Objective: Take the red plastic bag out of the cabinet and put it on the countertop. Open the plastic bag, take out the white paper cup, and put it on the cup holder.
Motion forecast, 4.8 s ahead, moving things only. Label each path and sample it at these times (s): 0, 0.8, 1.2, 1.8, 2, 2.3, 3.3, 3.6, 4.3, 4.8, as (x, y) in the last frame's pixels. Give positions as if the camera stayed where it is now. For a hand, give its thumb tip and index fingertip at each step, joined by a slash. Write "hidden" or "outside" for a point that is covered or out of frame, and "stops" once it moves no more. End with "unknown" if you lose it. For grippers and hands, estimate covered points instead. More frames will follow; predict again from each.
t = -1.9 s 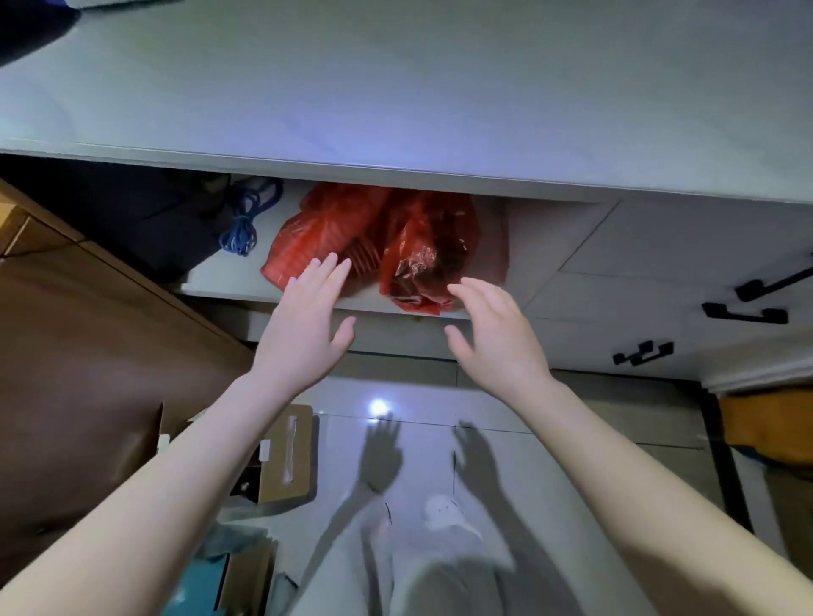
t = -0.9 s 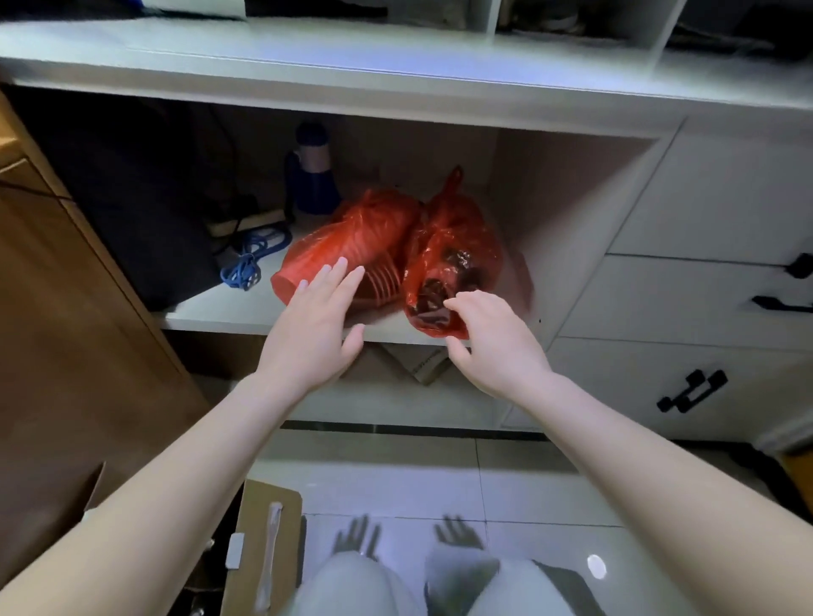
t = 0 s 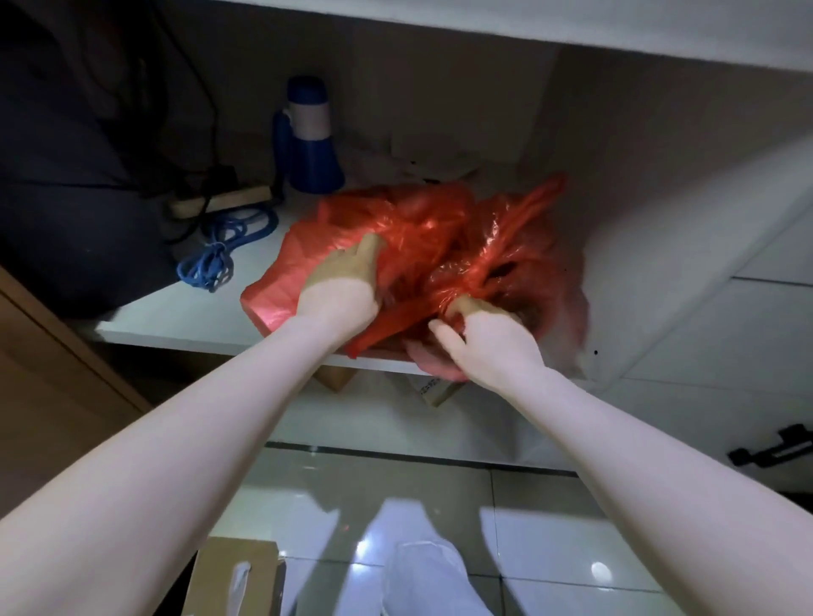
red plastic bag of cups: (356, 260) (379, 285) (329, 487) hidden hidden hidden outside outside outside outside
red plastic bag of dark lids: (502, 279) (543, 317) (596, 508) hidden hidden outside outside outside outside outside
stack of black paper cups: hidden hidden (367, 524) hidden hidden hidden outside outside outside outside
left hand: (381, 279)/(380, 240) (393, 307)/(399, 292) (409, 397)/(418, 380) unknown
right hand: (435, 318)/(447, 312) (498, 329)/(494, 317) (556, 382)/(547, 364) unknown

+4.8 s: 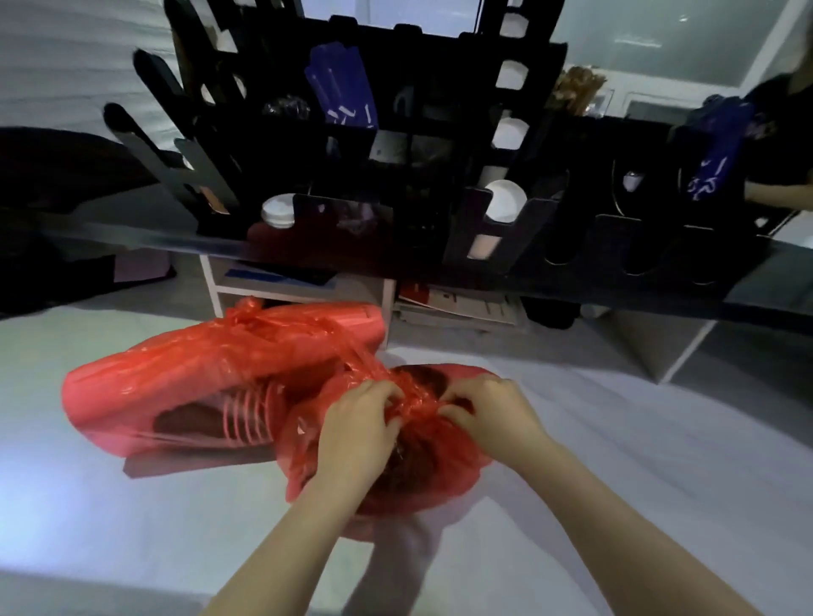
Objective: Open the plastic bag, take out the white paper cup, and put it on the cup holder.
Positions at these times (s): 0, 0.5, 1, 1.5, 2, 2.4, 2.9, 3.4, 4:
red plastic bag of dark lids: (394, 438) (473, 452) (452, 467) (460, 478) (463, 478) (459, 498) (448, 471) (497, 445) (484, 426)
left hand: (404, 417)/(404, 393) (349, 410)/(356, 376) (388, 380)/(387, 383) (353, 416)/(411, 434) (361, 453)/(344, 375) (377, 488)/(411, 477) (396, 501)/(417, 406) (487, 475)/(492, 384) (350, 361)/(350, 306)
right hand: (435, 405)/(438, 405) (617, 417)/(619, 382) (572, 454)/(543, 458) (538, 440)/(525, 425) (555, 518)/(528, 483) (546, 499)/(523, 488) (518, 513)/(498, 414) (558, 469)/(543, 392) (406, 371)/(404, 334)

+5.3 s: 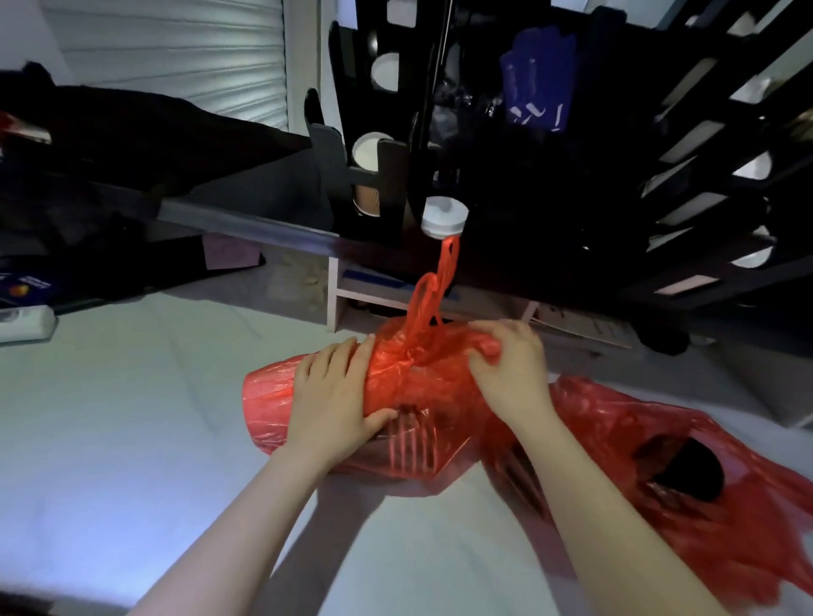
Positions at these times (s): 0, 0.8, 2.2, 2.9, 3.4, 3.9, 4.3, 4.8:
red plastic bag of cups: (387, 400) (388, 393) (393, 399) (400, 421) (407, 414) (383, 401) (362, 406) (360, 414)
stack of white paper cups: (375, 378) (380, 382) (380, 382) (380, 382) (380, 382) (396, 384) (351, 375) (378, 375)
left hand: (397, 408)/(370, 335) (294, 335)/(299, 334) (259, 463)/(267, 371) (332, 483)/(324, 467) (363, 441)/(367, 445) (268, 432)/(274, 366) (222, 392)/(230, 334) (292, 362)/(300, 337)
right hand: (472, 352)/(470, 322) (532, 340)/(527, 325) (433, 419)/(410, 354) (533, 432)/(527, 398) (439, 429)/(427, 402) (493, 415)/(492, 350) (467, 417)/(451, 362) (491, 419)/(476, 372)

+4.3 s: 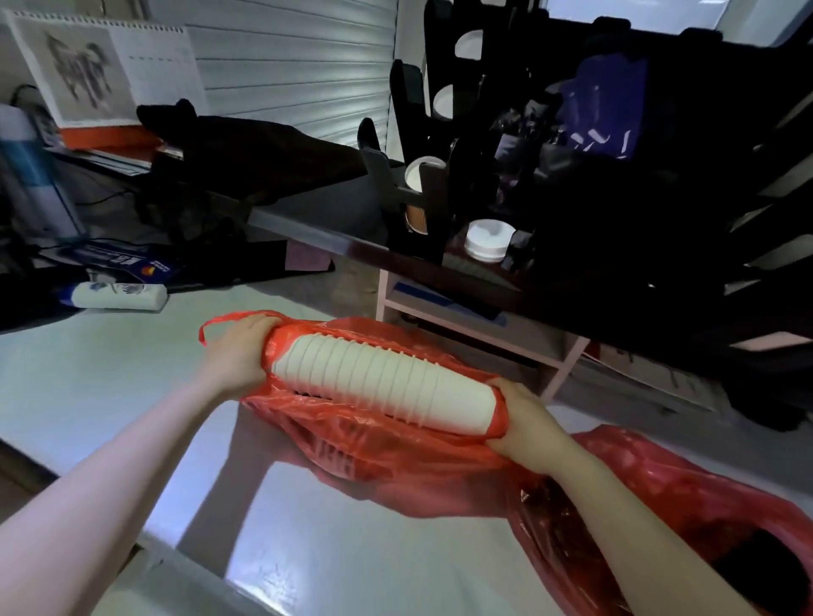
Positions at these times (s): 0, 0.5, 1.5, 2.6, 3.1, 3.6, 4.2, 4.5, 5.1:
red plastic bag of cups: (387, 413) (382, 419) (350, 407) (344, 404) (351, 411) (351, 407) (327, 375) stops
stack of white paper cups: (381, 381) (404, 385) (366, 384) (368, 376) (401, 357) (453, 369) (543, 371) (699, 383) outside
left hand: (265, 374)/(282, 325) (321, 358)/(334, 337) (249, 372)/(253, 342) (241, 342)/(239, 317) (259, 306)/(263, 313) (279, 309)/(280, 303) (397, 336)/(384, 295) (538, 331)/(547, 290) outside
right hand: (486, 445)/(479, 385) (512, 452)/(501, 400) (426, 459)/(452, 386) (439, 449)/(468, 409) (503, 393)/(511, 386) (605, 430)/(601, 432) outside outside unknown

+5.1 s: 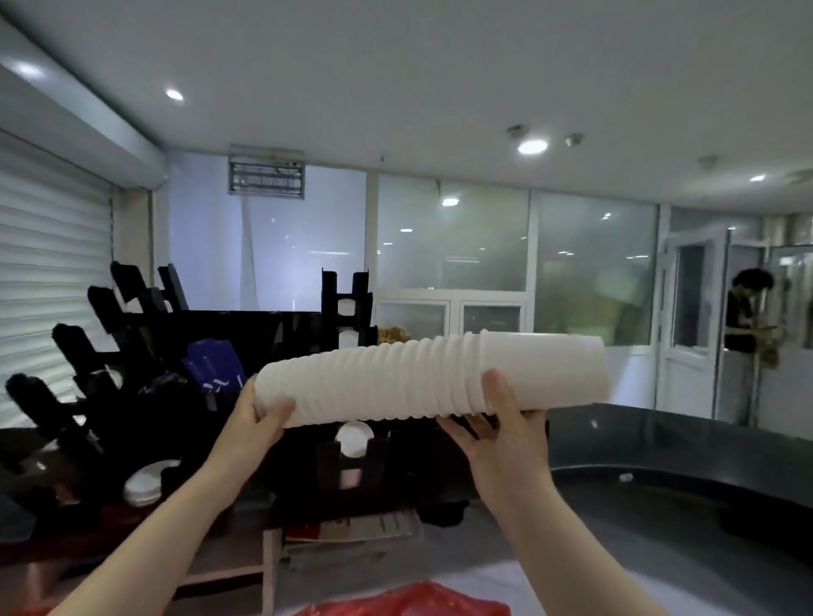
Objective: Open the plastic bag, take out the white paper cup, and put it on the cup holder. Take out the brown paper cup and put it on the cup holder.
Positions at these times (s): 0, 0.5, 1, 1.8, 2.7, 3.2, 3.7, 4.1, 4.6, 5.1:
stack of white paper cups: (429, 377) (439, 269) (399, 267) (367, 301) (387, 358) stops
stack of brown paper cups: outside outside outside outside outside outside outside outside (4, 601) (12, 370)
left hand: (291, 396)/(283, 370) (311, 337)/(313, 327) (334, 356)/(336, 365) (293, 358)/(300, 345) (210, 446)/(210, 392) outside outside outside outside outside
right hand: (482, 380)/(510, 354) (410, 244)/(463, 232) (342, 243)/(390, 209) (349, 303)/(376, 265) (267, 431)/(278, 388) outside outside outside (100, 557)/(111, 549) outside/(83, 354)

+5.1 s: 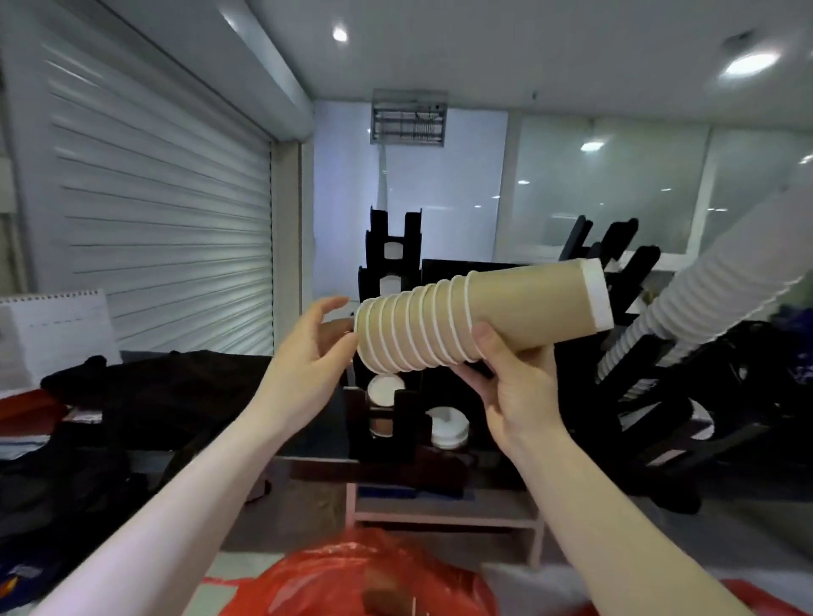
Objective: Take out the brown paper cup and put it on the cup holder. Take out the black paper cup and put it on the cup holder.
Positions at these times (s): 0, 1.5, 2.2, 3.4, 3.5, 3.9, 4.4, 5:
red plastic bag of cups: (362, 582) (362, 582) (362, 582) (362, 582) (362, 582) (362, 582) outside outside
stack of brown paper cups: (480, 315) (389, 211) (388, 243) (383, 279) stops
stack of black paper cups: outside outside outside outside outside outside outside (357, 484)
left hand: (356, 333)/(351, 295) (397, 323)/(369, 276) (394, 326)/(368, 278) (329, 534)/(337, 476) (321, 583)/(334, 525) outside/(319, 605) outside (366, 546)/(354, 465)
right hand: (476, 334)/(498, 301) (373, 216)/(400, 191) (379, 243)/(402, 208) (425, 568)/(409, 538) (424, 605)/(408, 576) outside outside (355, 495)/(360, 460)

